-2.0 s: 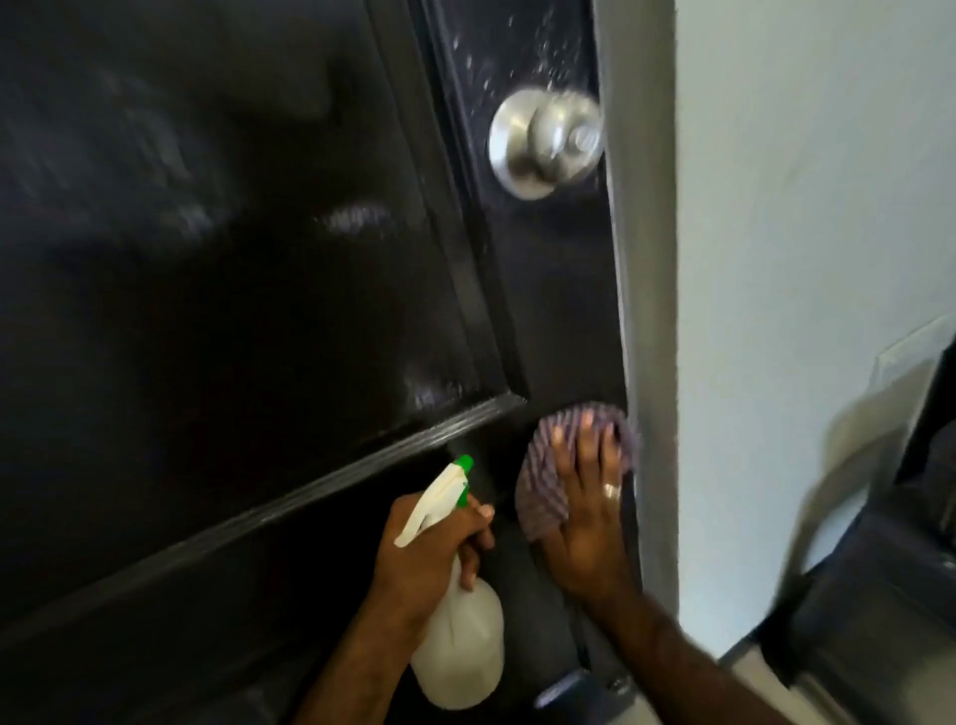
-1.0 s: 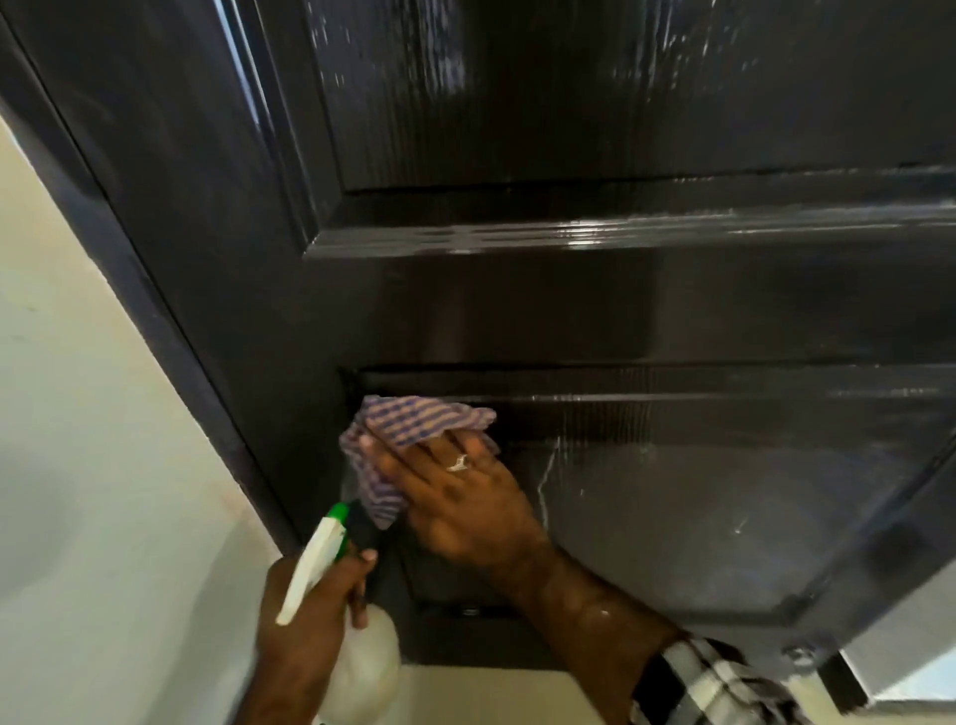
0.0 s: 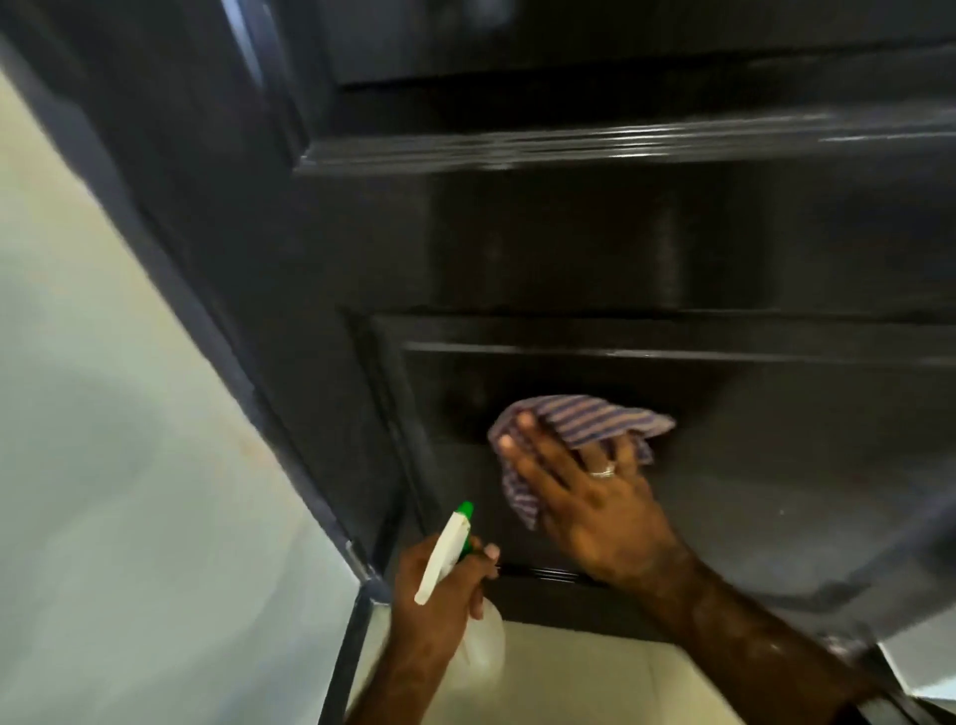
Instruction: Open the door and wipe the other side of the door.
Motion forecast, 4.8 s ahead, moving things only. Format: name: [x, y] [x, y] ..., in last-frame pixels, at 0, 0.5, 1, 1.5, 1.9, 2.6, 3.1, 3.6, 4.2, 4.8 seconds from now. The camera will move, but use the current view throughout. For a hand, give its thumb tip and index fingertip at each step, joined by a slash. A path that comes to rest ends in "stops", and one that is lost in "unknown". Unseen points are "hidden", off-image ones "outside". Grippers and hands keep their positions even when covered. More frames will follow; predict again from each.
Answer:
white spray bottle with green nozzle: [466, 601] [421, 610] [714, 633] [523, 607] [451, 645] [478, 669] [479, 671] [480, 671] [473, 674] [547, 693]
purple checked cloth: [565, 437] [546, 468] [943, 515] [604, 512] [493, 498] [490, 543] [478, 554] [439, 491] [517, 558] [624, 672]
left hand: [487, 557]/[468, 554] [464, 567]/[445, 572] [767, 587]/[735, 584] [547, 575]/[524, 557] [467, 616]/[454, 601] [494, 644]/[487, 645] [497, 648]/[488, 652] [500, 651]/[489, 650] [498, 651]/[489, 659] [583, 669]/[575, 667]
right hand: [542, 499]/[512, 432] [578, 514]/[530, 465] [937, 555]/[935, 491] [597, 550]/[599, 526] [500, 538]/[492, 518] [520, 587]/[481, 552] [477, 592]/[484, 556] [454, 528]/[440, 510] [524, 588]/[512, 573] [648, 686]/[649, 661]

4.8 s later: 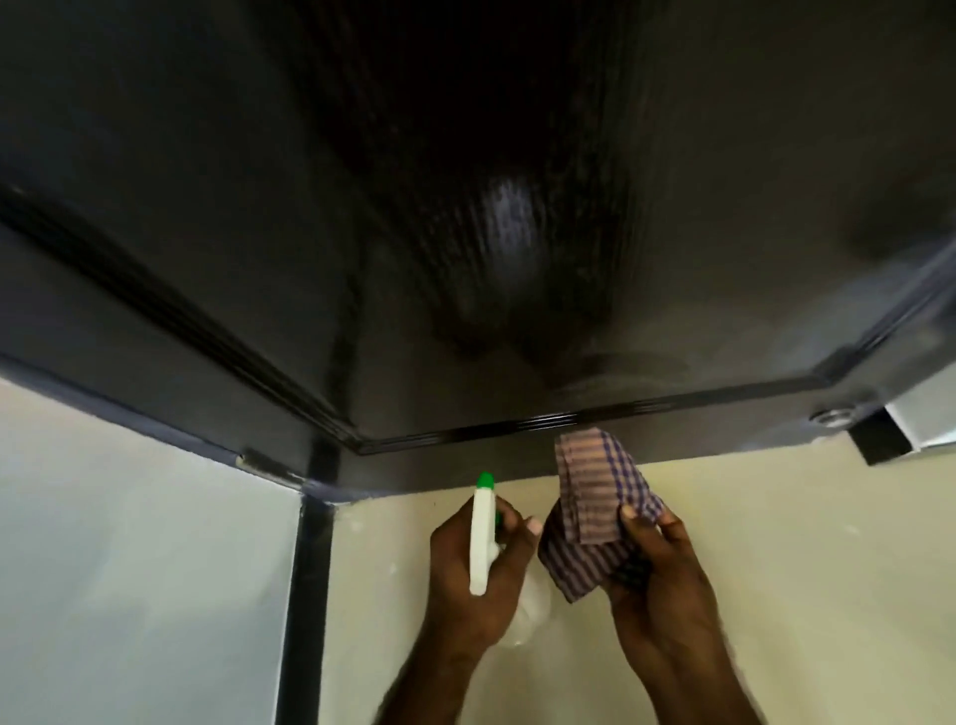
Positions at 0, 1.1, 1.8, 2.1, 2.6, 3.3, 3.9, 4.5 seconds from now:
white spray bottle with green nozzle: [493, 565] [712, 460] [787, 439] [757, 414] [723, 432] [477, 489] [289, 568] [214, 604]
purple checked cloth: [595, 511] [824, 474] outside [830, 345] [831, 344] [653, 352] [422, 264] [558, 388]
left hand: [536, 527]/[522, 529] [807, 440]/[727, 438] [843, 361]/[804, 387] [830, 340]/[767, 356] [776, 350]/[742, 367] [513, 374]/[488, 394] [290, 451]/[269, 464] [261, 526]/[244, 545]
right hand: [622, 521]/[623, 492] [857, 462]/[862, 439] outside [862, 351]/[873, 340] [853, 337]/[859, 325] [631, 333]/[629, 338] [337, 326]/[309, 266] [612, 418]/[613, 376]

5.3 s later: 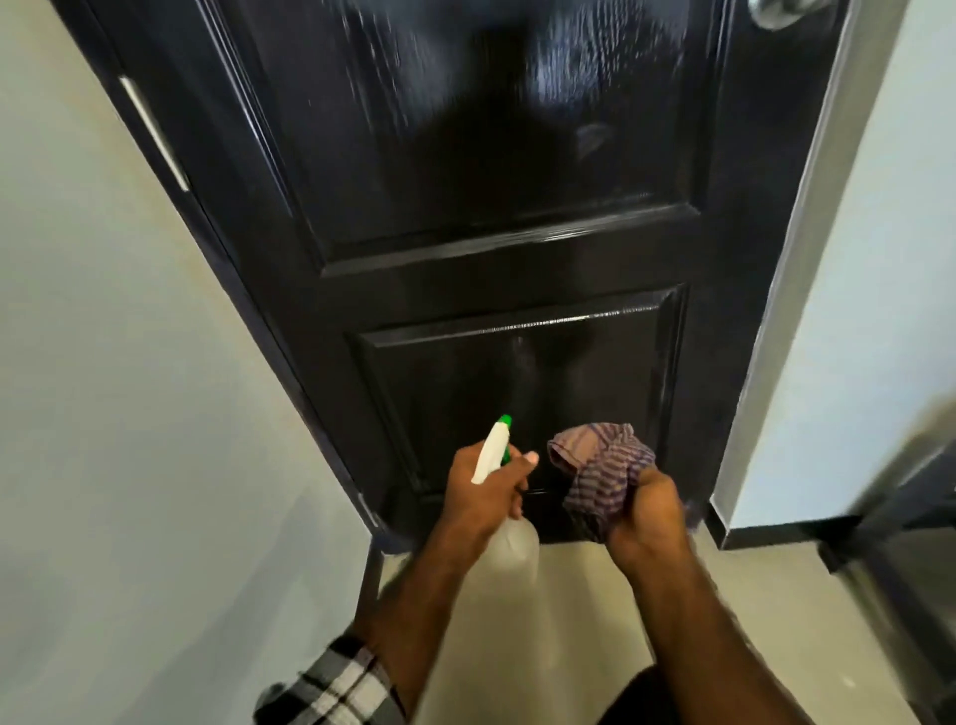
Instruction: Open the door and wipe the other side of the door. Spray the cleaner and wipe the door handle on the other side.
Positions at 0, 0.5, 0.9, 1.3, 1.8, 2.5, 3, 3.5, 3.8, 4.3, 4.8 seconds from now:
white spray bottle with green nozzle: [505, 520] [493, 583] hidden hidden outside [637, 426] [615, 397] [602, 389] [621, 288] [701, 115] outside
purple checked cloth: [600, 471] [655, 431] hidden hidden outside [677, 380] [652, 364] [643, 414] [680, 316] [804, 100] [821, 54]
dark panelled door with silver knob: [500, 194] [500, 194] [500, 194] [500, 194] [500, 194] [500, 194] [500, 194] [500, 194] [500, 194] [500, 194] outside
left hand: [534, 461]/[518, 470] [582, 408]/[522, 393] unknown
right hand: [618, 457]/[585, 446] [794, 325]/[646, 364] unknown

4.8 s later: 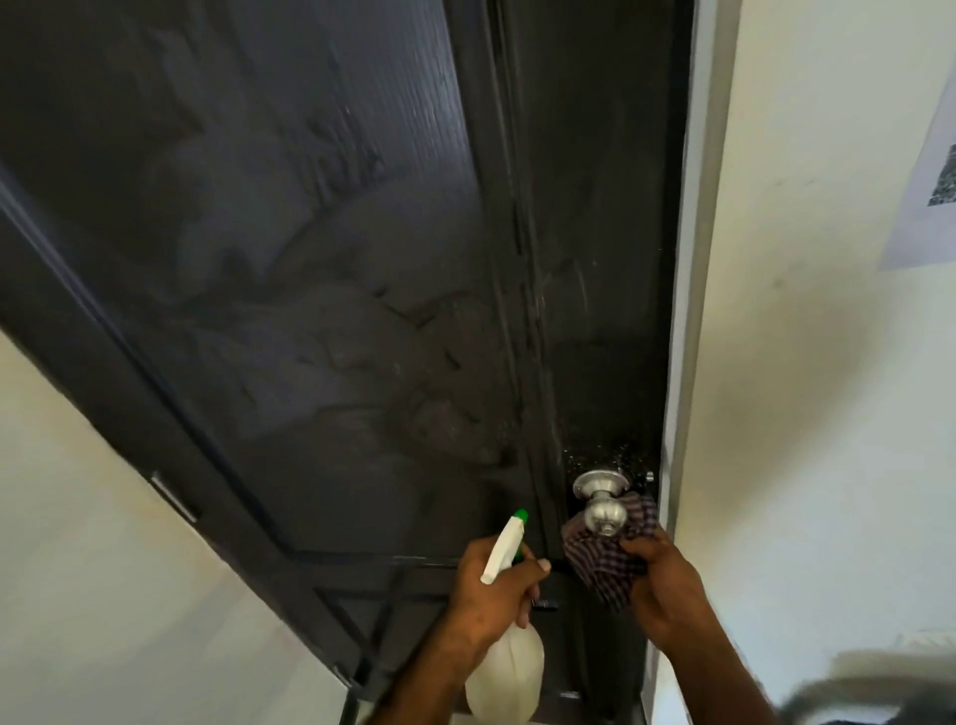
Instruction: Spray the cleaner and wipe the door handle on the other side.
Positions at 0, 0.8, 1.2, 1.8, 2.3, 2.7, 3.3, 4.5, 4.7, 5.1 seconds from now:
white spray bottle with green nozzle: [506, 640] outside outside outside outside outside outside outside outside outside
purple checked cloth: [606, 553] outside outside outside outside outside outside outside outside outside
dark panelled door with silver knob: [373, 321] [328, 399] [281, 480] [338, 520] stops
left hand: [542, 570]/[528, 568] outside outside outside outside outside outside outside outside outside
right hand: [628, 555]/[623, 521] outside/[605, 713] outside outside outside outside outside outside outside outside

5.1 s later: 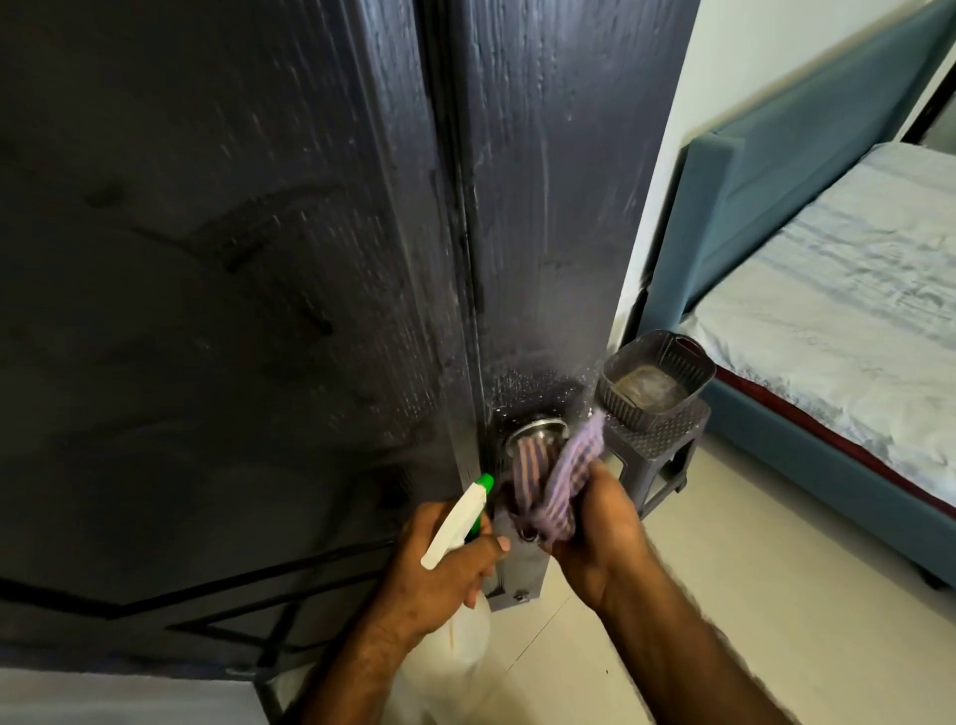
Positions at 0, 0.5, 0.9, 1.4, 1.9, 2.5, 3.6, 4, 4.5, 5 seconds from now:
white spray bottle with green nozzle: [448, 620] [449, 627] [445, 625] [447, 623] [437, 633] [435, 634] [462, 617] [516, 575] [456, 592] [451, 578]
purple checked cloth: [553, 478] [540, 492] [537, 494] [532, 492] [528, 493] [594, 521] [599, 505] [611, 516] [548, 473] [537, 521]
left hand: [501, 542]/[477, 519] [501, 542]/[477, 518] [497, 544]/[472, 520] [496, 543]/[482, 525] [492, 545]/[473, 522] [499, 557]/[479, 530] [531, 553]/[514, 541] [554, 574]/[528, 577] [500, 526]/[483, 528] [495, 511]/[481, 520]
right hand: [576, 446]/[540, 445] [572, 444]/[545, 450] [546, 454]/[543, 446] [521, 466]/[539, 444] [521, 476]/[543, 451] [566, 490]/[554, 489] [645, 459]/[589, 457] [656, 476]/[610, 469] [526, 479]/[533, 452] [569, 438]/[553, 446]

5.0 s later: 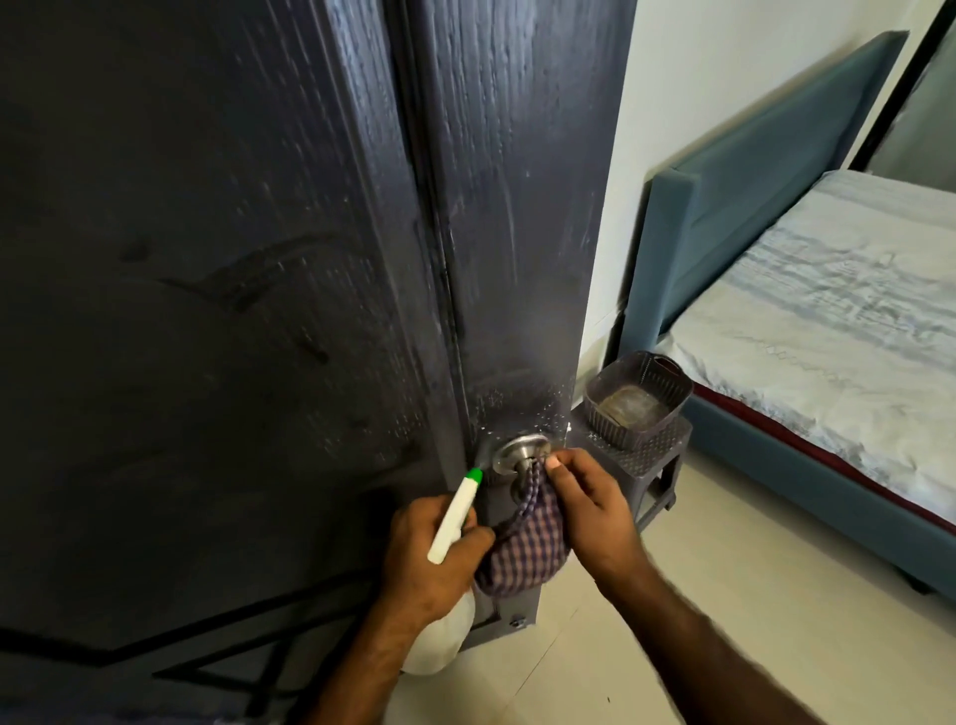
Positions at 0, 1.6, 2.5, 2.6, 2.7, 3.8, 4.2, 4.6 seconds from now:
white spray bottle with green nozzle: [445, 598] [430, 576] [394, 568] [393, 562] [398, 556] [390, 573] [386, 592] [381, 574]
purple checked cloth: [526, 538] [524, 481] [520, 469] [520, 465] [520, 462] [548, 433] [525, 431] [492, 436]
left hand: [485, 531]/[472, 540] [457, 512]/[429, 498] [417, 498]/[396, 491] [420, 491]/[392, 479] [431, 486]/[404, 474] [417, 493]/[405, 497] [414, 508]/[400, 513] [408, 507]/[386, 496]
right hand: [552, 456]/[538, 466] [520, 418]/[500, 450] [488, 463]/[490, 461] unknown

